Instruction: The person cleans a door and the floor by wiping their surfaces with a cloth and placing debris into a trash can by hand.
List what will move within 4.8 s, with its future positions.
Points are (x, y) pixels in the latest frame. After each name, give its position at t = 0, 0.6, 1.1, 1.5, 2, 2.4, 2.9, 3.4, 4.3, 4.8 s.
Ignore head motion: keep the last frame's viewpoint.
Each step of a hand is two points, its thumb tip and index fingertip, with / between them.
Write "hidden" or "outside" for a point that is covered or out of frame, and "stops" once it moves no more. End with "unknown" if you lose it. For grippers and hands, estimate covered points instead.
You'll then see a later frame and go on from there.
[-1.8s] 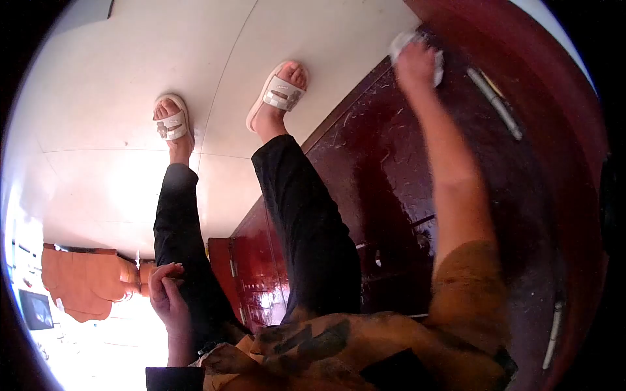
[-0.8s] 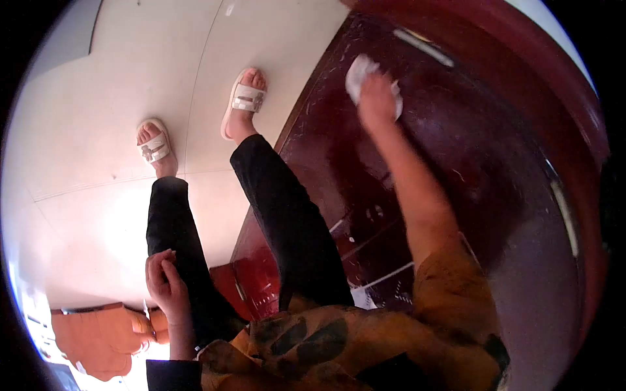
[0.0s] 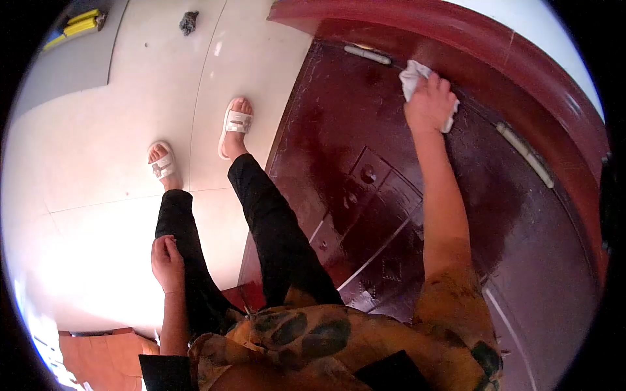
white cleaning cloth: (424, 88) (375, 58) (321, 61) (351, 42) (540, 235) (414, 282) (474, 117) (533, 206) (562, 212) (511, 280)
left hand: (167, 240)/(170, 239) (179, 237)/(181, 237) (176, 235)/(179, 235) (173, 230)/(176, 230) (157, 247)/(160, 247) (121, 318)/(126, 314) (142, 342)/(146, 337) (141, 333)/(145, 326) (138, 320)/(143, 312) (106, 335)/(110, 321)
right hand: (420, 93)/(424, 81) (360, 65)/(358, 59) (331, 55)/(328, 51) (374, 45)/(366, 36) (537, 243)/(537, 221) (426, 279)/(429, 263) (451, 142)/(450, 132) (531, 213)/(530, 203) (562, 222)/(567, 215) (524, 285)/(526, 264)

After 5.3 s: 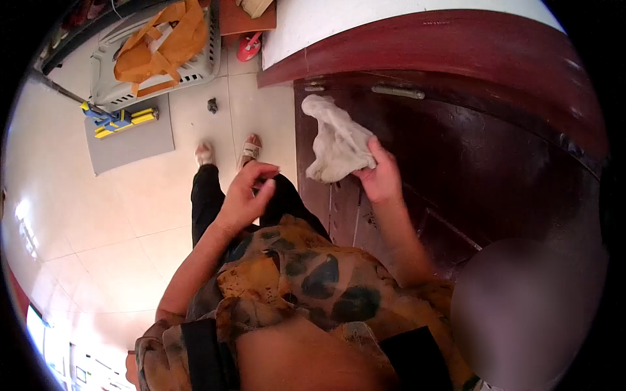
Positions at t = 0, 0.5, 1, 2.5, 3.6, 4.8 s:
white cleaning cloth: (337, 142) (325, 152) (350, 100) (423, 112) (362, 167) (533, 160)
left hand: (273, 182)/(275, 168) (335, 179)/(334, 171) (379, 95)/(366, 93) (461, 125)/(454, 127) (324, 181)/(310, 174) (153, 201)/(159, 201)
right hand: (369, 141)/(356, 135) (342, 165)/(349, 148) (349, 239)/(346, 235) (353, 232)/(350, 227) (392, 166)/(397, 145) (525, 138)/(540, 128)

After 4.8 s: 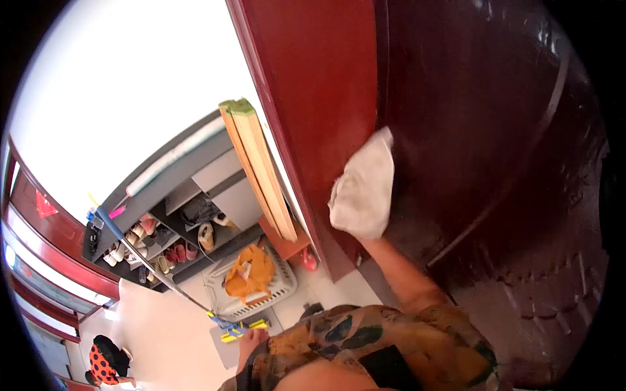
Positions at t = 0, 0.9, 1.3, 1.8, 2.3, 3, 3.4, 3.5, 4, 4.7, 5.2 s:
white cleaning cloth: (364, 188) (375, 128) (388, 137) outside outside outside hidden hidden hidden hidden hidden
left hand: (257, 328)/(262, 332) (251, 319)/(258, 323) (245, 250)/(242, 241) (289, 96)/(235, 69) (287, 101)/(235, 70) (287, 101)/(237, 70) (288, 100)/(238, 70) (288, 100)/(238, 70) (283, 97)/(238, 69) stops
right hand: (334, 199)/(336, 185) (339, 128)/(337, 135) (413, 113)/(415, 102) outside outside outside unknown

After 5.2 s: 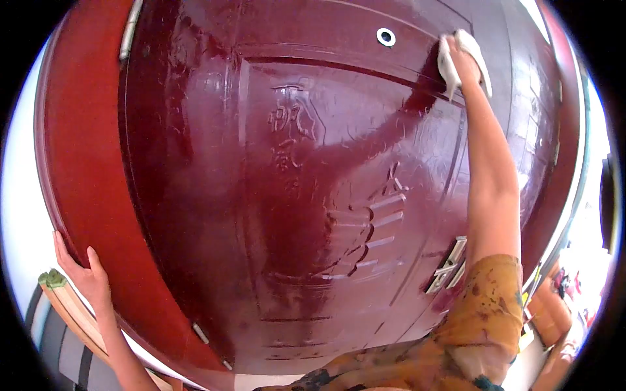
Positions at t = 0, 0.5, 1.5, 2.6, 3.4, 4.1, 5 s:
white cleaning cloth: (463, 61) (324, 2) (460, 75) (455, 171) (413, 200) (417, 264) (279, 285)
left hand: (83, 248)/(57, 232) (80, 251)/(58, 235) (82, 245)/(59, 232) (87, 244)/(60, 231) (92, 245)/(64, 231) (100, 246)/(70, 231) (98, 246)/(70, 231)
right hand: (445, 38)/(452, 39) outside (458, 66)/(467, 63) (447, 147)/(460, 143) (400, 193)/(410, 186) (403, 251)/(412, 242) (267, 292)/(263, 283)

